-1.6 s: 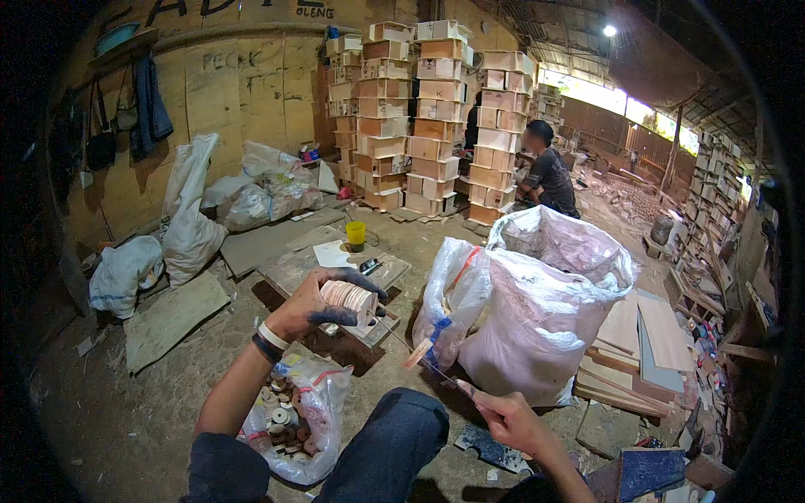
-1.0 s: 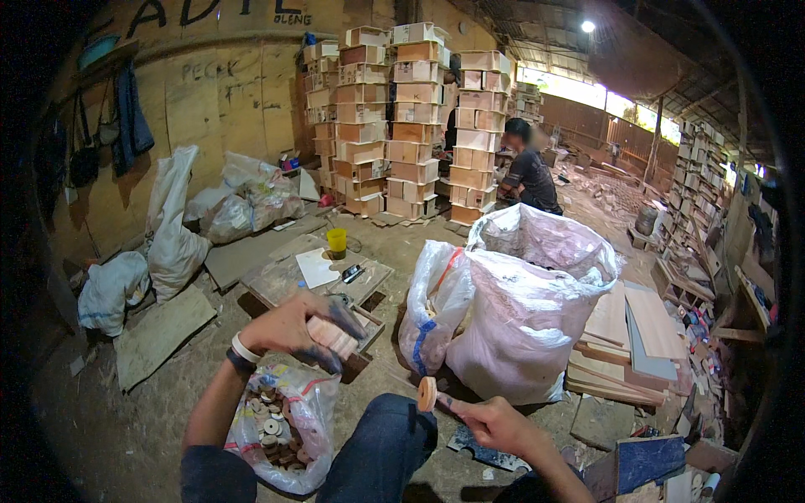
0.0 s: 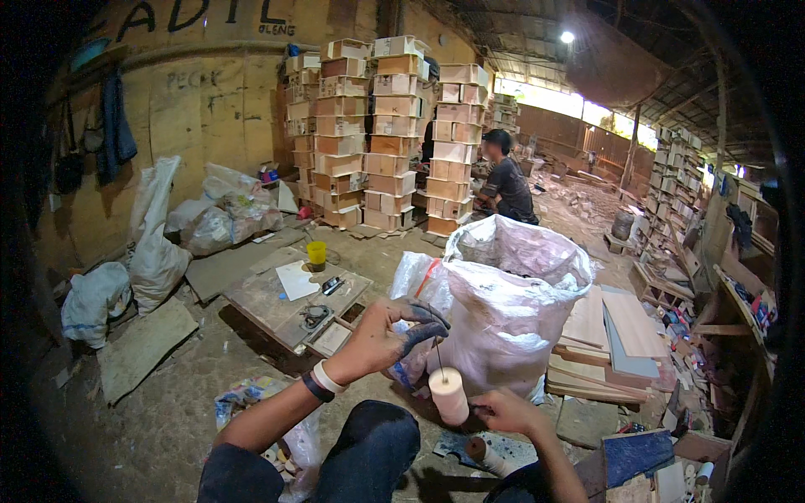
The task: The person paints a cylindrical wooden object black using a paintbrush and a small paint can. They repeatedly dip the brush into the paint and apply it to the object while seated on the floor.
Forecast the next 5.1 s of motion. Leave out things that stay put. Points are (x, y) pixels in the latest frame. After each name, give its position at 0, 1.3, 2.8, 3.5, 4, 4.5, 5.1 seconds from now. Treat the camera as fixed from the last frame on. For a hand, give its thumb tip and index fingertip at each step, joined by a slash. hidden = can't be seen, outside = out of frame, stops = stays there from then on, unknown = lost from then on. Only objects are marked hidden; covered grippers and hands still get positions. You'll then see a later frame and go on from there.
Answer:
metal rod with a long column of wooden discs: (493, 458) (505, 446) (489, 440) (487, 441) (495, 446) (499, 448) (497, 453)
small dark rag: hidden (459, 385) (476, 387) (470, 387) (458, 396) (454, 395) (442, 382)
left hand: (435, 334)/(441, 329) (257, 403)/(240, 389) (281, 468)/(264, 450) (259, 453)/(258, 440) (277, 472)/(280, 460) (273, 459)/(267, 450) (247, 424)/(246, 413)
right hand: (476, 413)/(465, 404) (465, 393)/(458, 387) (478, 393)/(473, 384) (471, 392)/(467, 388) (460, 400)/(458, 392) (461, 404)/(457, 395) (456, 407)/(444, 378)

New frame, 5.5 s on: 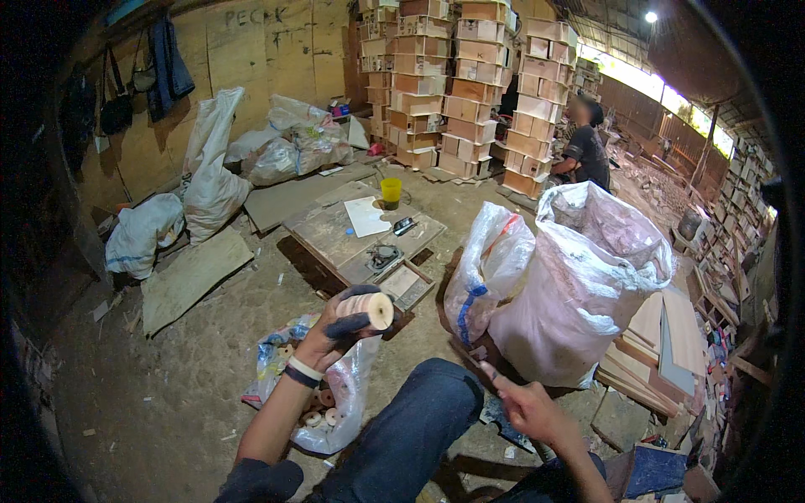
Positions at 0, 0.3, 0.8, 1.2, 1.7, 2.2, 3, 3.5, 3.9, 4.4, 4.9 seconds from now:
metal rod with a long column of wooden discs: (528, 434) (528, 432) (528, 433) (530, 437) (524, 438) (561, 436) (687, 400) (627, 375) (618, 378) (612, 362) (608, 367)
short stack of wooden discs: (365, 311) (373, 293) (365, 295) (370, 295) (459, 339) (545, 358) hidden hidden hidden hidden hidden
small dark rag: (485, 370) (485, 372) (486, 374) (482, 378) (498, 381) (546, 390) hidden (729, 282) (709, 276) (704, 249) (705, 245)
left hand: (365, 313)/(371, 288) (377, 300)/(381, 268) (378, 316)/(385, 274) (385, 323)/(390, 281) (448, 291)/(464, 252) (555, 297)/(554, 299) (629, 272)/(630, 269) (558, 301)/(560, 309) (564, 315)/(564, 322) (678, 274)/(677, 265) (668, 275)/(674, 272)
right hand: (508, 405)/(487, 365) (507, 406)/(485, 368) (513, 405)/(487, 369) (508, 413)/(485, 379) (507, 399)/(493, 376) (548, 392)/(538, 376) unknown

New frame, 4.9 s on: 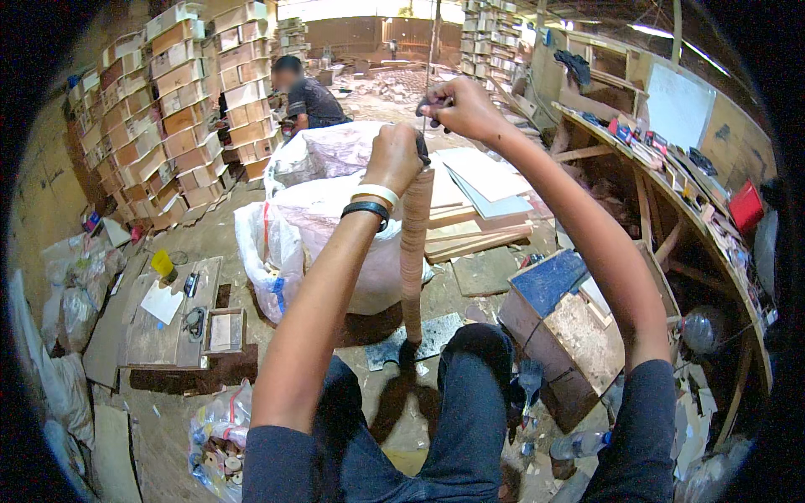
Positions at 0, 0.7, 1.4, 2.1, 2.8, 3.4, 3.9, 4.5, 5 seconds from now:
metal rod with a long column of wooden discs: (413, 258) (427, 247) (442, 241) (428, 244) (434, 245) (445, 246) (438, 244) stops
paintbrush with red-tipped handle: (528, 387) (528, 387) (529, 388) (540, 382) (537, 385) (574, 361) (536, 399) stops
small dark rag: (429, 107) (526, 277) hidden hidden hidden hidden hidden hidden hidden
left hand: (410, 153)/(415, 146) (431, 150)/(427, 143) (439, 148)/(433, 145) (434, 148)/(425, 147) (447, 149)/(436, 147) (454, 146)/(442, 145) (449, 144)/(439, 143) (444, 150)/(441, 144) (451, 154)/(446, 148)
right hand: (422, 109)/(435, 110) (524, 277)/(515, 260) (535, 398)/(520, 387) (538, 389)/(544, 380) (536, 391)/(541, 386) (571, 371)/(579, 365) (532, 405)/(540, 399) (535, 406)/(544, 408) (535, 406)/(543, 407)

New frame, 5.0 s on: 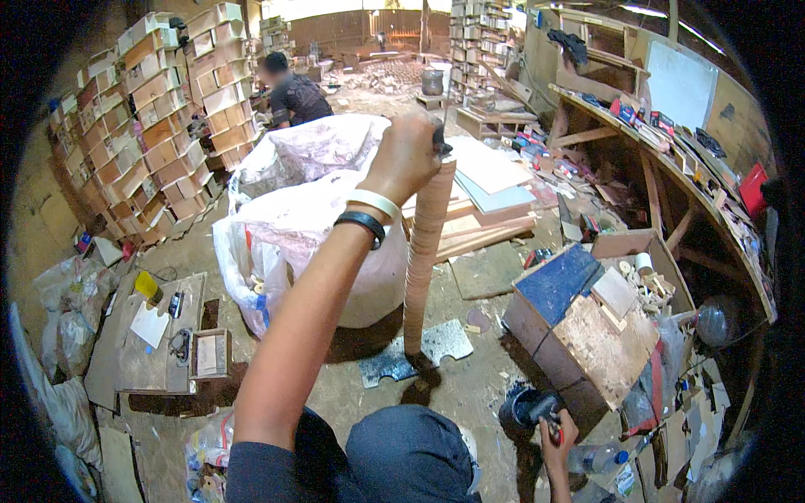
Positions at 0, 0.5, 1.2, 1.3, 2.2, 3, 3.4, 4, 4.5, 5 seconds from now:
paintbrush with red-tipped handle: (547, 414) (551, 409) (516, 230) (500, 231) (528, 225) (491, 226) (440, 320) (446, 317) (449, 312) (472, 255)
left hand: (437, 146)/(430, 139) (441, 149)/(434, 141) (441, 156)/(440, 151) (441, 158)/(441, 153) (456, 156)/(453, 153) (448, 153)/(443, 148) (443, 153)/(438, 147) (425, 152)/(428, 141) (422, 153)/(420, 140) (413, 152)/(421, 142)
right hand: (544, 421)/(553, 422) (548, 415)/(559, 414) (510, 248)/(528, 246) (505, 251)/(523, 248) (519, 244)/(537, 248) (489, 256)/(499, 249) (438, 323)/(443, 316) (442, 328)/(448, 318) (448, 325)/(455, 315) (468, 267)/(479, 260)

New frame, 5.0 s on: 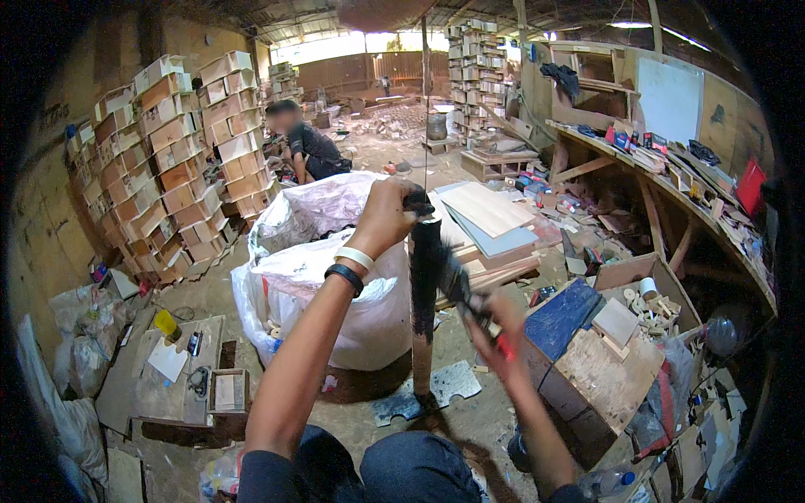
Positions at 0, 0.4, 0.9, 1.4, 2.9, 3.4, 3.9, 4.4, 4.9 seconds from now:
metal rod with a long column of wooden discs: (423, 308) (421, 308) (422, 308) (424, 310) (391, 292) stops
paintbrush with red-tipped handle: (469, 302) (457, 324) (450, 336) (459, 313) (432, 342) (426, 384) (420, 296) (413, 324) (419, 381)
left hand: (413, 211)/(420, 201) (411, 212)/(421, 198) (427, 211)/(430, 206) (434, 209)/(430, 206) (362, 200)/(361, 194) (366, 199)/(367, 192) (367, 195)/(367, 189) (377, 195)/(374, 191) (374, 194)/(375, 190)
right hand: (466, 313)/(475, 306) (452, 331)/(461, 325) (441, 336)/(448, 330) (455, 316)/(457, 303) (430, 350)/(435, 340) (426, 386)/(424, 378) (419, 302)/(421, 295) (413, 335)/(415, 325) (419, 389)/(416, 375)

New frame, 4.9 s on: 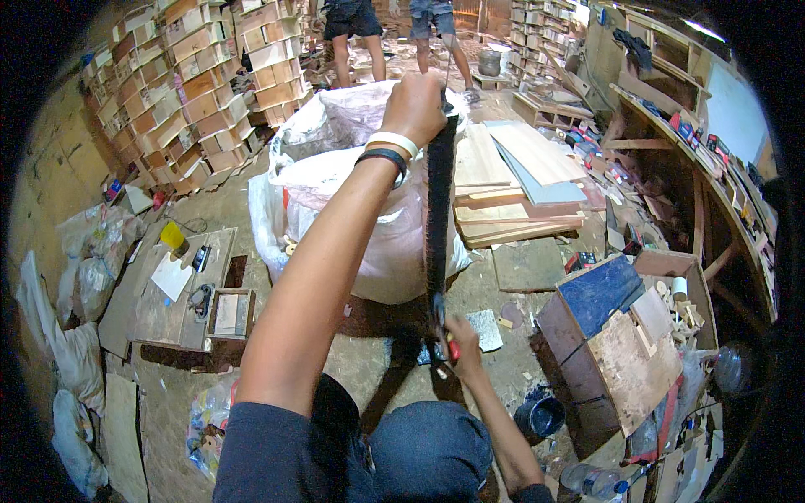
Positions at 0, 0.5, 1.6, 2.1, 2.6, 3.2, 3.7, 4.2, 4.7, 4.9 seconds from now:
paintbrush with red-tipped handle: (444, 327) (458, 326) (437, 359) (446, 356) (460, 351) (458, 352) (466, 340) (457, 351) (448, 353) (474, 279)
right hand: (442, 336)/(442, 320) (457, 334)/(455, 321) (438, 367)/(432, 353) (445, 359)/(445, 348) (459, 354)/(465, 348) (456, 356)/(466, 355) (461, 342)/(469, 341) (452, 351)/(472, 347) (445, 357)/(456, 354) (468, 287)/(477, 280)

